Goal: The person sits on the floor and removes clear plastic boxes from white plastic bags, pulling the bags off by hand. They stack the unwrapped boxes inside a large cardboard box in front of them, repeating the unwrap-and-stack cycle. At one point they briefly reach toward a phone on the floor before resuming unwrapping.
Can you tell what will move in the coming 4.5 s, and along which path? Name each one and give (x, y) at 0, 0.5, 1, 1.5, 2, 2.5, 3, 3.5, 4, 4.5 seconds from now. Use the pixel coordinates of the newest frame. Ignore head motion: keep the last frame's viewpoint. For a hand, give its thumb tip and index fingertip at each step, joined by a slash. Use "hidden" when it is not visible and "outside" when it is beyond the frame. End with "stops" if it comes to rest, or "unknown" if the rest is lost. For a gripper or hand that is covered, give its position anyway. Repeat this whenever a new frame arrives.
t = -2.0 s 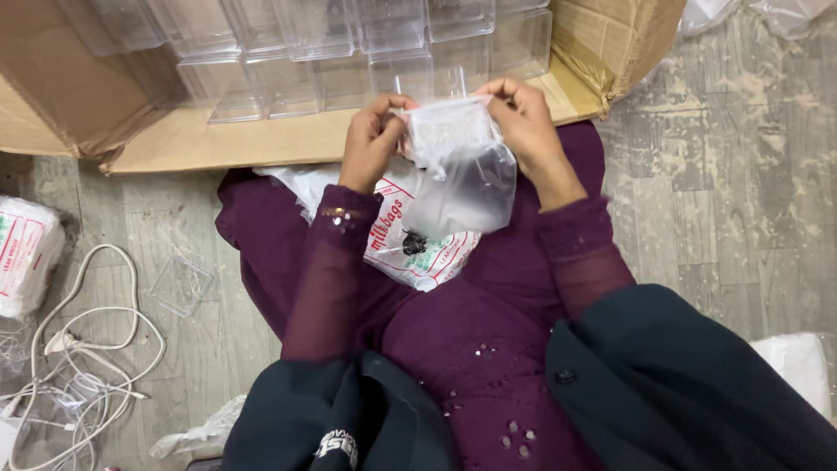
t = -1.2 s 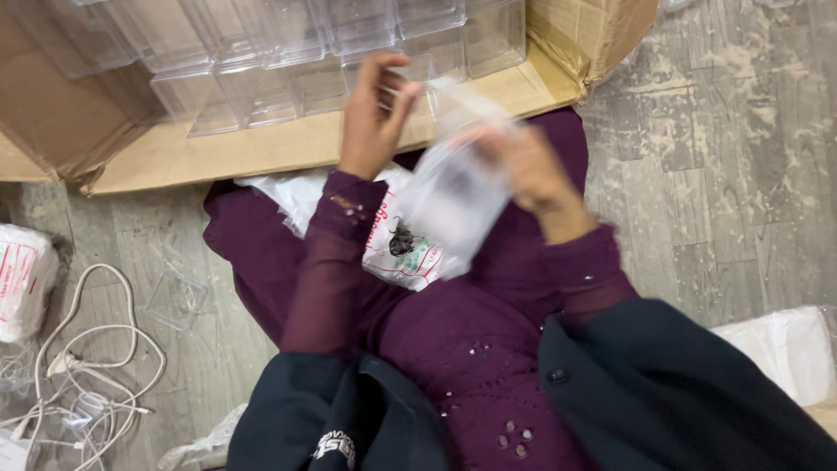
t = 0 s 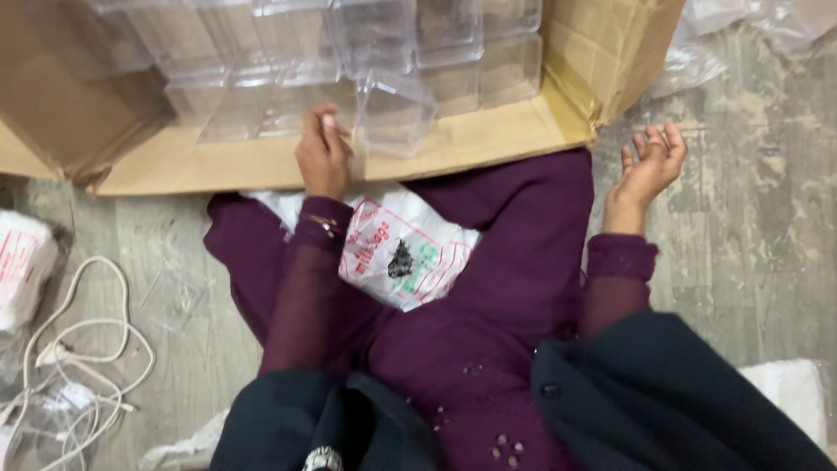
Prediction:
printed milk bags packet: (395, 249) (379, 244) (388, 240) (406, 269) stops
bunch of white plastic bags: hidden (276, 199) (258, 193) (350, 269) (335, 230) (354, 214) (377, 217) (395, 233) (374, 235) (391, 186)
left hand: (329, 120)/(334, 114) (271, 195)/(250, 200) (249, 214)/(245, 196) (299, 231)/(322, 193) (321, 213)/(329, 182) (350, 160)/(353, 146) (357, 140)/(358, 130) (370, 135)/(380, 133) (378, 138)/(368, 150) (367, 81)/(369, 71)
right hand: (658, 134)/(671, 120) (419, 206)/(418, 186) (431, 224)/(428, 195) (402, 189)/(353, 185) (363, 197)/(357, 185) (367, 175)/(364, 168) (408, 152)/(407, 145) (436, 135)/(426, 127) (489, 108)/(482, 126) (454, 95)/(442, 79)

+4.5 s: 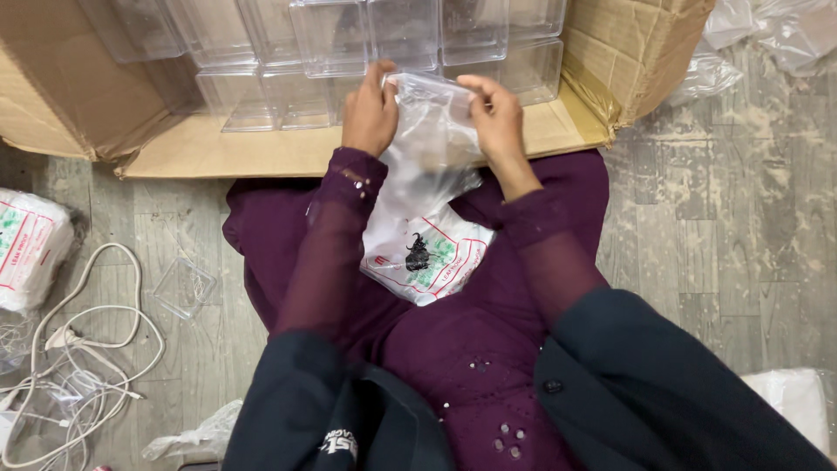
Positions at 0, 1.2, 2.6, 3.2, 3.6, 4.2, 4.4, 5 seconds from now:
bunch of white plastic bags: (408, 183) (424, 217) (418, 225) (415, 220) (434, 252) (436, 256) (444, 253) (445, 232)
clear plastic box: (429, 107) (630, 207) hidden hidden hidden hidden hidden hidden
clear plastic box: hidden (413, 101) (413, 101) (449, 128) (492, 174) (512, 209) (509, 248) (774, 69)
left hand: (390, 80)/(392, 70) (406, 133)/(416, 125) (381, 126)/(383, 141) (393, 121)/(390, 114) (427, 161)/(437, 158) (466, 129)/(465, 126) (499, 132)/(497, 124) (442, 135)/(456, 132)
right hand: (473, 96)/(462, 80) (692, 198)/(684, 203) (515, 108)/(493, 141) (480, 110)/(475, 98) (501, 150)/(493, 140) (529, 147)/(492, 150) (530, 179)/(507, 175) (821, 76)/(804, 86)

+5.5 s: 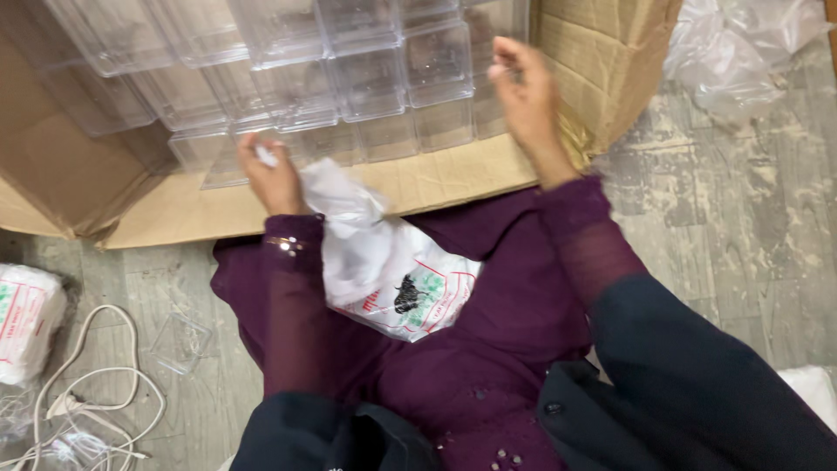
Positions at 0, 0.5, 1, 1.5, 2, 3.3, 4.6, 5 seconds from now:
bunch of white plastic bags: (347, 229) (344, 237) (326, 227) (286, 218) (311, 254) (392, 243) (429, 248) (428, 253)
clear plastic box: (438, 63) (458, 93) (449, 131) stops
clear plastic box: (370, 81) (387, 105) (385, 156) stops
clear plastic box: (298, 98) (317, 114) (310, 100) (280, 105) (331, 165) (321, 169) stops
clear plastic box: hidden hidden (378, 84) (377, 77) (379, 95) (441, 142) stops
left hand: (280, 136)/(261, 123) (299, 140)/(285, 131) (294, 125)/(248, 97) (250, 126)/(224, 82) (319, 188)/(284, 137) (364, 157)/(358, 140) (410, 170)/(415, 183) (393, 168)/(403, 178)
right hand: (497, 69)/(502, 43) (482, 109)/(495, 76) (445, 70)/(459, 24) (407, 45)/outside (394, 102)/(391, 40) (437, 167)/(433, 134) (479, 164)/(459, 162) (456, 158)/(450, 173)

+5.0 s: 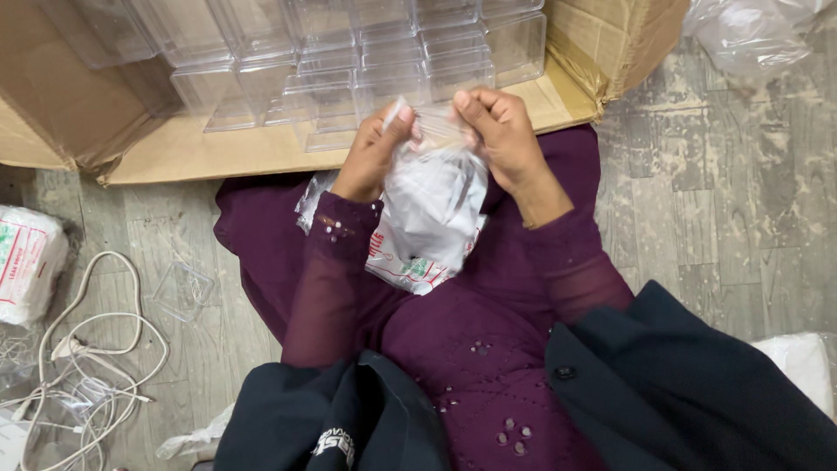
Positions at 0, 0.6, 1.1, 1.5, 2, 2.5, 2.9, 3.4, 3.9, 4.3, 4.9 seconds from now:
bunch of white plastic bags: (434, 203) (425, 186) (433, 209) (453, 217) (439, 210) (444, 200) (448, 206) (434, 202) (402, 174) (408, 202) (429, 202)
clear plastic box: (458, 85) (463, 90) (472, 156) (486, 211) (629, 129) (669, 92) stops
clear plastic box: (390, 98) (390, 98) (390, 98) (390, 98) (390, 98) (390, 98) (390, 98) (390, 98) (390, 98) (390, 98) (442, 140)
left hand: (402, 112)/(411, 125) (416, 96)/(428, 68) (424, 136)/(428, 116) (473, 114)/(466, 110) (436, 138)/(446, 136) (443, 130)/(452, 132) (437, 134)/(436, 138) (407, 128)/(417, 135) (358, 99)/(369, 121) (353, 110)/(354, 130) (391, 121)/(403, 112)
right hand: (466, 104)/(459, 121) (490, 80)/(481, 47) (509, 127)/(506, 119) (514, 162)/(499, 149) (677, 149)/(677, 144) (467, 161)/(470, 142) (469, 127)/(462, 128) (452, 112)/(445, 118) (412, 110)/(404, 102) (485, 92)/(475, 109) (487, 109)/(480, 95)

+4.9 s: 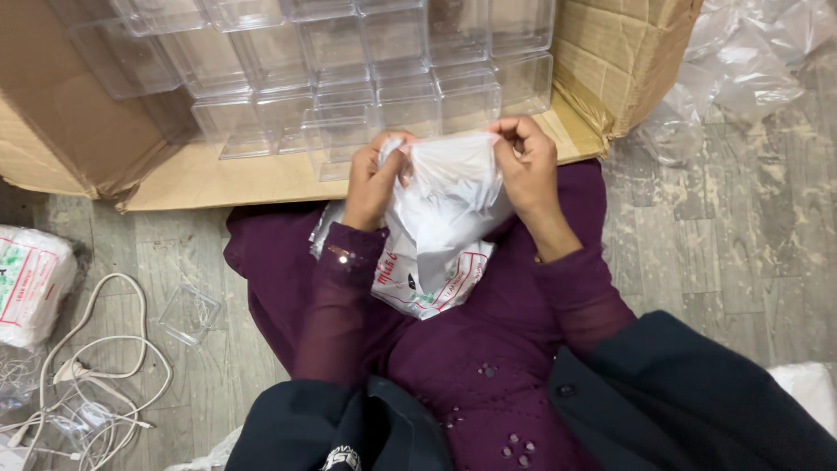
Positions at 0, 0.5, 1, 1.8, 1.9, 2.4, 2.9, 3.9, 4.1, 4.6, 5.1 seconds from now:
bunch of white plastic bags: (438, 229) (440, 248) (467, 221) (462, 228) (459, 229) (388, 228) (367, 217) (458, 229) (469, 221) (471, 222) (470, 229)
clear plastic box: (451, 170) (481, 245) (691, 114) hidden hidden hidden hidden hidden hidden hidden hidden
clear plastic box: (337, 144) (337, 144) (337, 144) (337, 144) (337, 144) (337, 144) (359, 148) (652, 124) (742, 91) hidden hidden
left hand: (402, 151)/(413, 143) (452, 141)/(447, 148) (459, 168)/(461, 146) (452, 159)/(446, 156) (446, 158)/(446, 159) (371, 171)/(361, 178) (323, 133)/(317, 128) (455, 153)/(450, 137) (459, 169)/(458, 144) (466, 159)/(474, 151) (455, 156)/(460, 150)
right hand: (495, 141)/(489, 128) (496, 181)/(471, 187) (726, 131)/(711, 125) (477, 168)/(477, 163) (474, 166)/(474, 162) (475, 137)/(447, 135) (405, 125)/(379, 104) (702, 138)/(680, 117) (778, 117)/(758, 99) (503, 169)/(496, 146) (487, 158)/(478, 147)

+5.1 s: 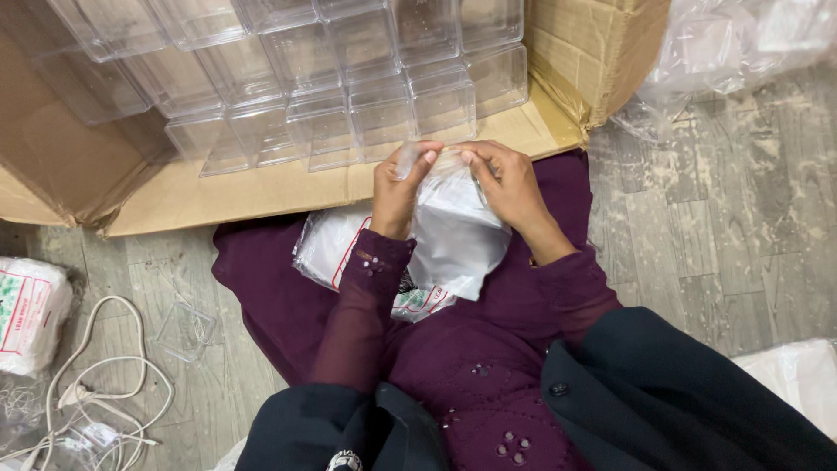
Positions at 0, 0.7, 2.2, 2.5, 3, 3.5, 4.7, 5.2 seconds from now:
bunch of white plastic bags: (455, 229) (426, 205) (459, 231) (460, 234) (463, 223) (443, 223) (402, 195) (435, 255)
clear plastic box: (442, 102) (446, 112) (645, 149) (681, 50) hidden hidden hidden hidden
clear plastic box: (382, 118) (382, 118) (382, 118) (382, 118) (382, 118) (382, 118) (386, 111) (434, 186)
left hand: (434, 156)/(439, 150) (415, 111)/(404, 104) (458, 154)/(463, 145) (456, 166)/(464, 160) (443, 146)/(459, 151) (420, 160)/(426, 151) (354, 123)/(351, 100) (389, 163)/(398, 159)
right hand: (466, 156)/(457, 146) (480, 80)/(468, 74) (690, 173)/(667, 172) (717, 55)/(699, 34) (687, 73)/(688, 62) (452, 178)/(447, 171) (426, 97)/(408, 78) (474, 148)/(466, 146)

